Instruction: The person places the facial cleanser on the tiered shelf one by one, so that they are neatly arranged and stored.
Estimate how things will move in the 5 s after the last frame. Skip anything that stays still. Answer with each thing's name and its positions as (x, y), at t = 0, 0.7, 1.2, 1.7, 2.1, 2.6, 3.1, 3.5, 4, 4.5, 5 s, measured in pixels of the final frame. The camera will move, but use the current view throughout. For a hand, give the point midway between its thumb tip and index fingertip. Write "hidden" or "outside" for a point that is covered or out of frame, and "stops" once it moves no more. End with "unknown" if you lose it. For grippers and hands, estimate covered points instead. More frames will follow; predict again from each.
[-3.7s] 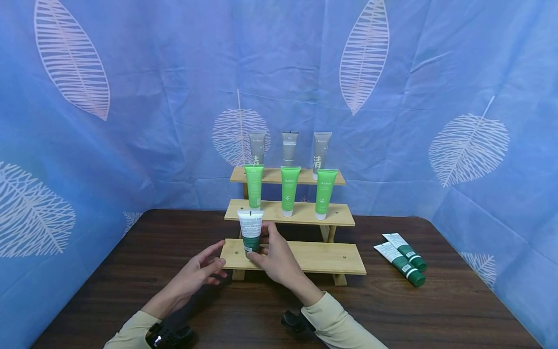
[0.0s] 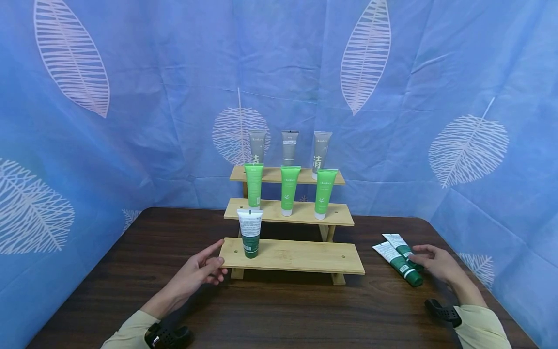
white and dark green cleanser tube: (402, 248) (407, 243) (412, 217) (413, 204) (398, 198) (377, 198) (351, 201) (330, 205) (312, 210) (295, 219) (288, 229)
right hand: (418, 251) (422, 245) (426, 228) (421, 216) (407, 211) (386, 210) (361, 214) (339, 219) (320, 225) (304, 233) (296, 241)

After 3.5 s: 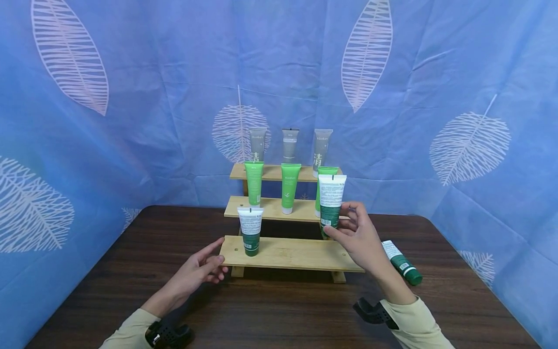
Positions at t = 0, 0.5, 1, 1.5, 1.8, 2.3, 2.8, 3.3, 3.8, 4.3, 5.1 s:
white and dark green cleanser tube: (330, 204) (312, 209) (296, 217) (288, 228) stops
right hand: (340, 218) (320, 223) (304, 231) (297, 239) (296, 240) (296, 240) (298, 237) (313, 225) (348, 214) (389, 219) (416, 247)

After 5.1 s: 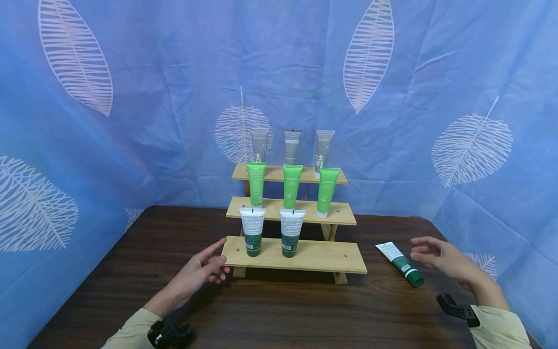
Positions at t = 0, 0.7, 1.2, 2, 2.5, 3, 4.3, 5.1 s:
white and dark green cleanser tube: (400, 263) (400, 263) (397, 262) (398, 229) (396, 215) (378, 218) (335, 233) hidden
right hand: (417, 248) (413, 257) (403, 259) (409, 229) (407, 218) (390, 222) (345, 237) unknown

